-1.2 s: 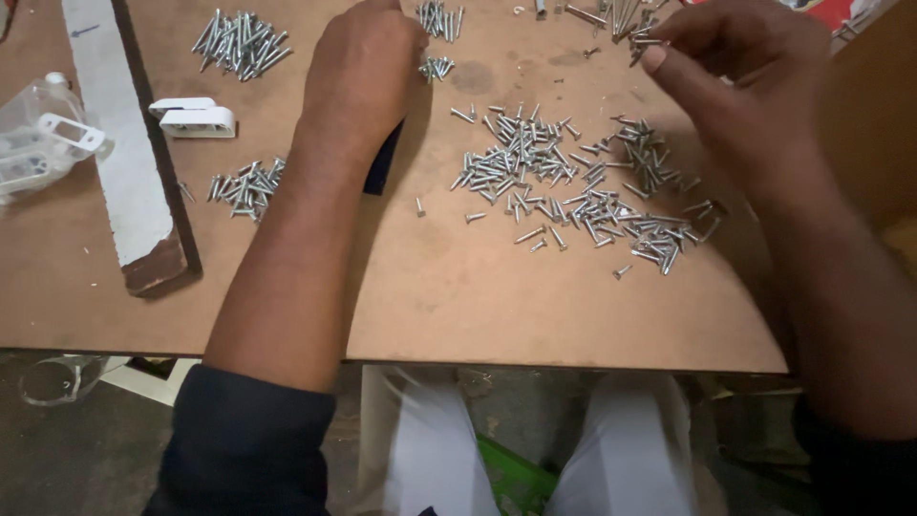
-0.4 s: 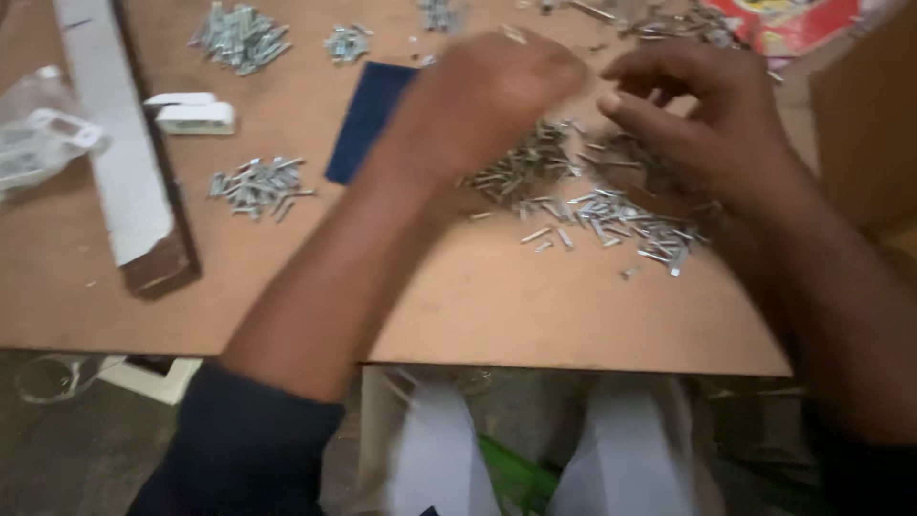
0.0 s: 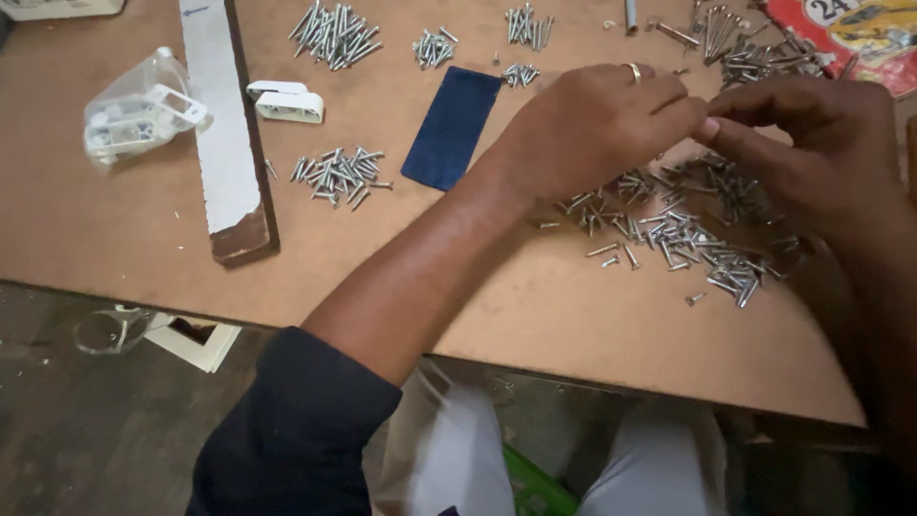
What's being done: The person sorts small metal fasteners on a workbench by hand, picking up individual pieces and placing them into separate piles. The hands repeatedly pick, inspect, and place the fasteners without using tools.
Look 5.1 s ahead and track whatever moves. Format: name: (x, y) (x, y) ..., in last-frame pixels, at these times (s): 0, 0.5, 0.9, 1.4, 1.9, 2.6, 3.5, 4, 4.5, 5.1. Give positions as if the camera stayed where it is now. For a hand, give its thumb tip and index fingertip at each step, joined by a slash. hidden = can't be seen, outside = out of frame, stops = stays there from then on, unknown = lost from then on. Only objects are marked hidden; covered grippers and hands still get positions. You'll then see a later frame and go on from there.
small dark metal screw: hidden hidden hidden (593, 68) (598, 82) (613, 96) stops
right hand: (712, 125)/(714, 106) (714, 113)/(715, 99) (722, 127)/(729, 92) (708, 144)/(713, 113) (708, 135)/(711, 113) (731, 120)/(734, 114) (740, 141)/(737, 129) (790, 101)/(798, 91) (782, 124)/(785, 117) (769, 151)/(781, 121)

